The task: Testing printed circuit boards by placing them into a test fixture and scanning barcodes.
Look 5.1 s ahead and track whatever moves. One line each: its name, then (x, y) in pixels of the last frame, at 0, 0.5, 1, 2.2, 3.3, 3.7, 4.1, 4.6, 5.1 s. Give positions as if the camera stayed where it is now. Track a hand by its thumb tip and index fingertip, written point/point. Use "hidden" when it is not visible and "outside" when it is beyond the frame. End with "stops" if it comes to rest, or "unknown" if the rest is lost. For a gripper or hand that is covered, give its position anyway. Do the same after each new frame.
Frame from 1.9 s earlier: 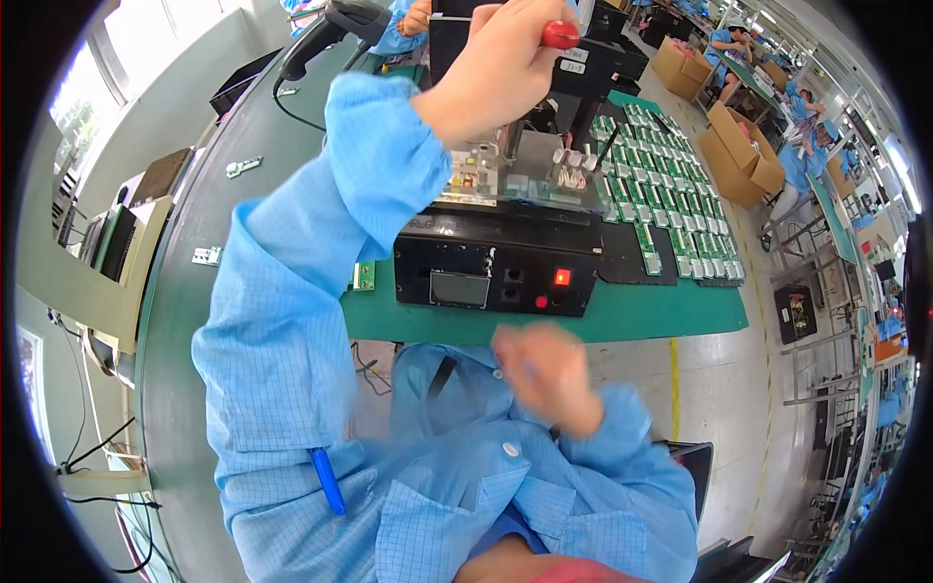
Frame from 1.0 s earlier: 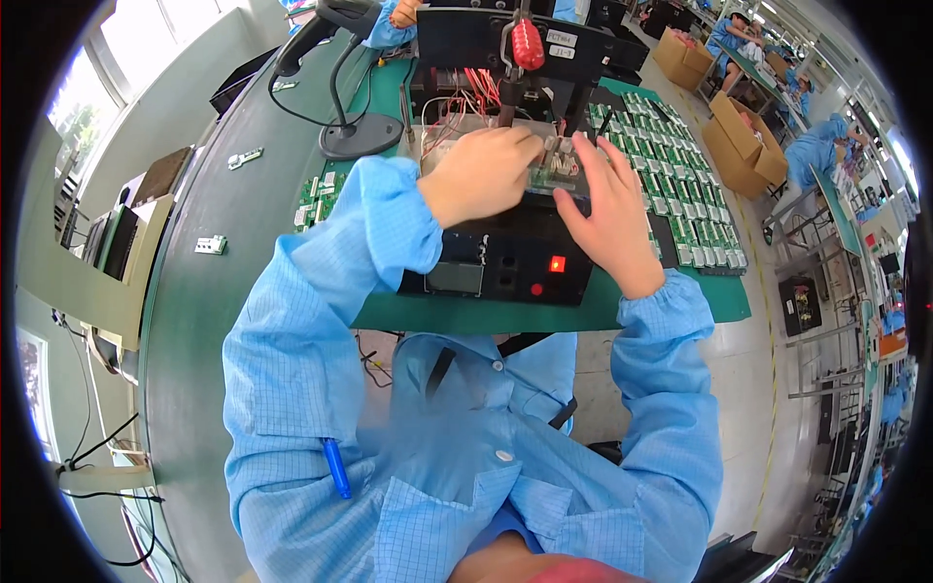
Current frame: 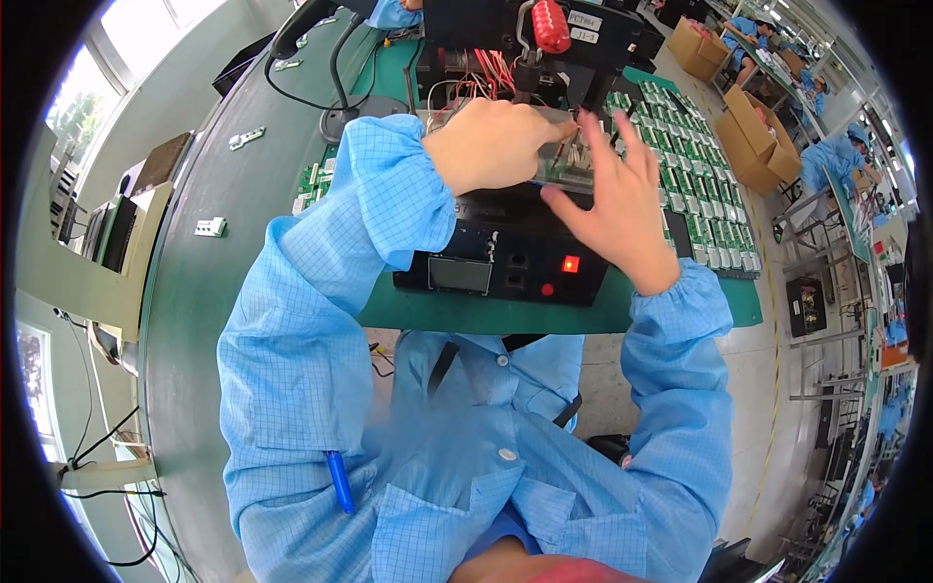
left hand: (526, 153)/(566, 131) (493, 133)/(572, 128) (501, 132)/(573, 128) (509, 124)/(575, 108) (521, 145)/(567, 133) (512, 138)/(564, 132) (514, 143)/(565, 133) (591, 199)/(601, 148) (603, 222)/(608, 174)
right hand: (554, 198)/(584, 114) (563, 200)/(593, 119) (558, 200)/(588, 117) (586, 177)/(624, 100) (561, 191)/(583, 117) (564, 179)/(589, 112) (566, 186)/(593, 112) (608, 123)/(611, 106) (566, 135)/(573, 133)

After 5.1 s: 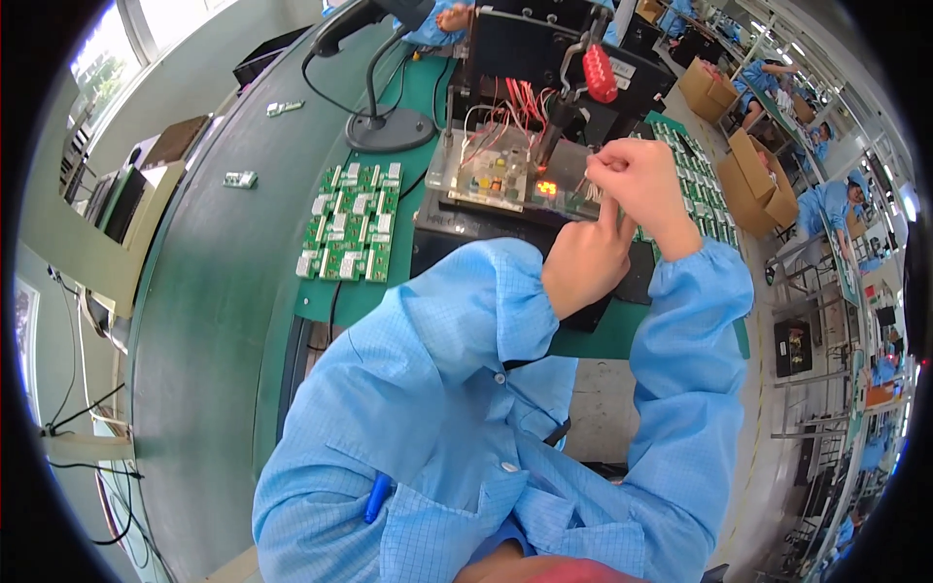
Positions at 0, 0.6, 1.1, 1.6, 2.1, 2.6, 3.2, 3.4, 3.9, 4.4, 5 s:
clear acrylic pressure plate: (531, 172) (531, 172) (531, 172) (531, 172) (547, 146) stops
small green circuit board with display: (564, 195) (564, 195) (564, 195) (564, 195) (564, 195) (581, 205) (423, 54) (432, 36) (266, 157) (245, 218) (245, 218)
left hand: (612, 254)/(622, 211) (614, 259)/(614, 222) (615, 261)/(617, 225) (620, 259)/(628, 219) (575, 241)/(584, 225) (559, 210)/(564, 194) (409, 47)/(417, 47) (419, 31)/(424, 32) (270, 158)/(270, 158) (291, 310)/(302, 331) (370, 444)/(367, 451)
right hand: (589, 171)/(595, 170) (587, 176)/(598, 175) (592, 176)/(604, 175) (617, 126)/(625, 99) outside (704, 130)/(682, 135) (658, 293)/(645, 295) (652, 294)/(640, 298) (650, 294)/(638, 297) (617, 404)/(602, 400) (566, 416)/(564, 421)

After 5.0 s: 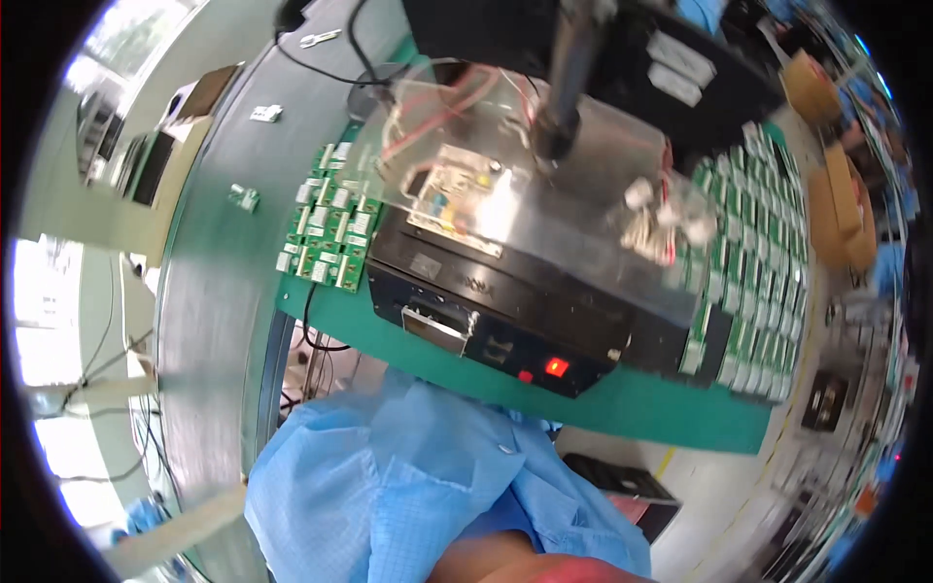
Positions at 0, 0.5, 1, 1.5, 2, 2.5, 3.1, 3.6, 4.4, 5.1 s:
small green circuit board with display: (243, 197) (243, 197) (243, 197) (228, 189) (155, 297) stops
small green circuit board with display: (697, 340) (697, 340) (697, 340) (697, 340) (664, 336) (549, 279) (537, 232) (559, 255) stops
left hand: (373, 403)/(371, 408) (395, 394)/(396, 397) (222, 193)/(218, 193) (227, 182)/(223, 183) (336, 234)/(346, 223) (497, 308)/(505, 304) (497, 315)/(502, 312) unknown
right hand: (574, 407)/(572, 410) (580, 375)/(582, 372) (591, 411)/(590, 413) (689, 393)/(695, 370) (668, 340)/(667, 320) (565, 278)/(572, 257) (538, 220)/(548, 203) (506, 345)/(501, 327) (625, 370)/(641, 351) (579, 269)/(629, 194)

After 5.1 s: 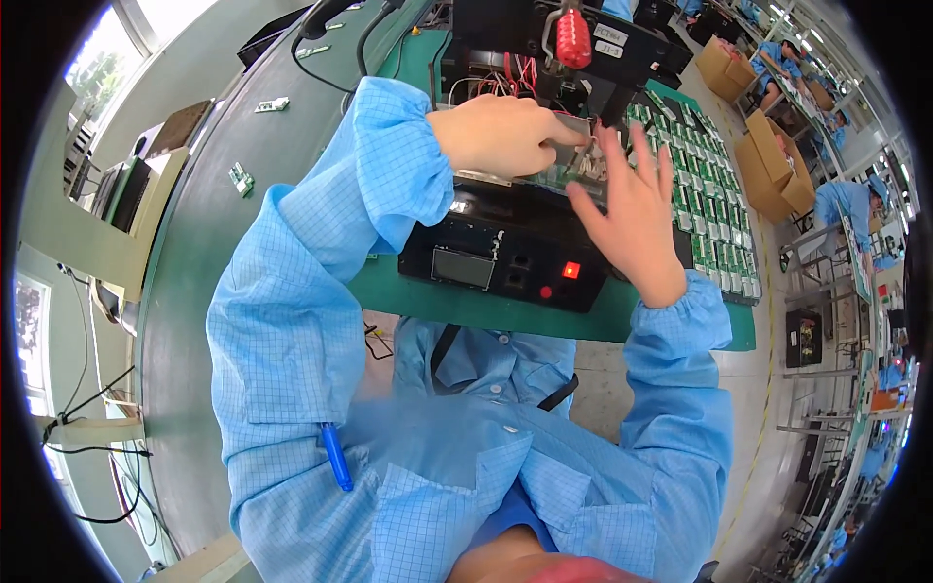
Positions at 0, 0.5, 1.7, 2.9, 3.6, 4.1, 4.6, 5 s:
left hand: (538, 149)/(575, 140) (541, 144)/(580, 140) (546, 145)/(579, 145) (551, 133)/(592, 122) (549, 152)/(585, 144) stops
right hand: (575, 193)/(603, 128) (578, 200)/(604, 125) (588, 205)/(613, 131) (604, 189)/(647, 121) (589, 197)/(623, 127) (576, 202)/(607, 128) stops

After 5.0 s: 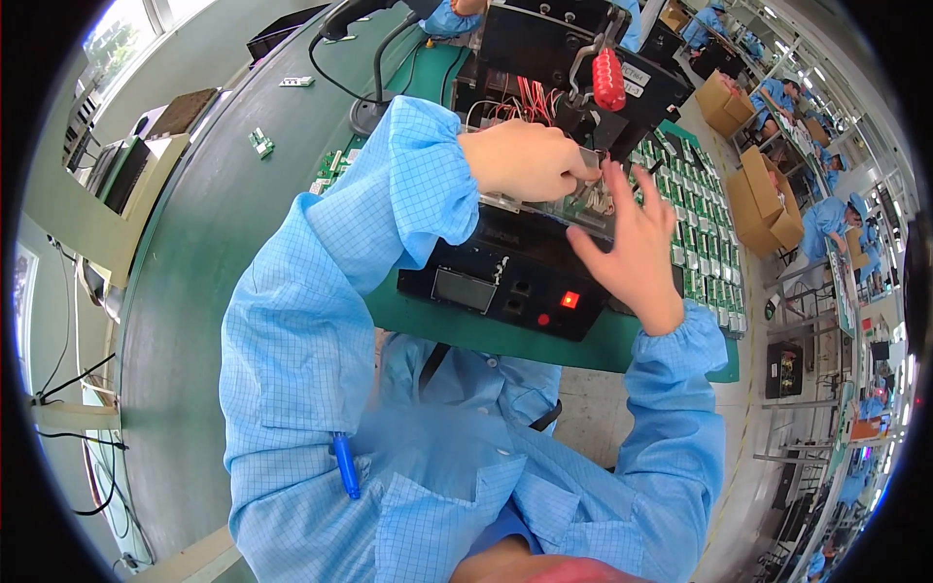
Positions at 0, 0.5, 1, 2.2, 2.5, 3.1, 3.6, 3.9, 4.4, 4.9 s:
left hand: (559, 181)/(592, 177) (557, 177)/(590, 170) (509, 303)/(546, 291) (487, 160)/(505, 155) (453, 173)/(470, 168) (502, 199)/(523, 165) (579, 222)/(593, 133) (578, 217)/(590, 126) (580, 226)/(591, 129) (586, 255)/(583, 126)
right hand: (582, 230)/(617, 159) (594, 212)/(630, 142) (569, 94)/(579, 57) (676, 242)/(661, 254) (655, 253)/(640, 271) (656, 250)/(646, 257) (610, 235)/(688, 180) (578, 236)/(626, 166) (558, 255)/(619, 163) (552, 265)/(620, 167)

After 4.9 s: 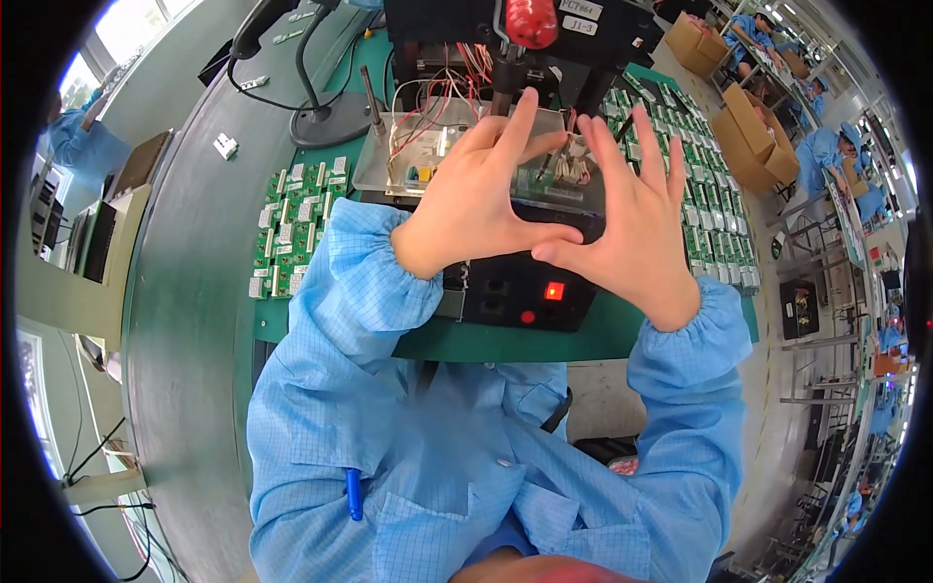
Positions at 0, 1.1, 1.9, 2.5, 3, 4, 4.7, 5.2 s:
left hand: (566, 238)/(533, 84) (558, 224)/(539, 92) (552, 199)/(557, 125) (552, 198)/(556, 135) stops
right hand: (528, 255)/(589, 125) (629, 136)/(625, 112) (603, 155)/(604, 113) (573, 161)/(572, 137) (581, 157)/(577, 139) (589, 168)/(618, 94) (540, 232)/(582, 116) (542, 229)/(578, 125)

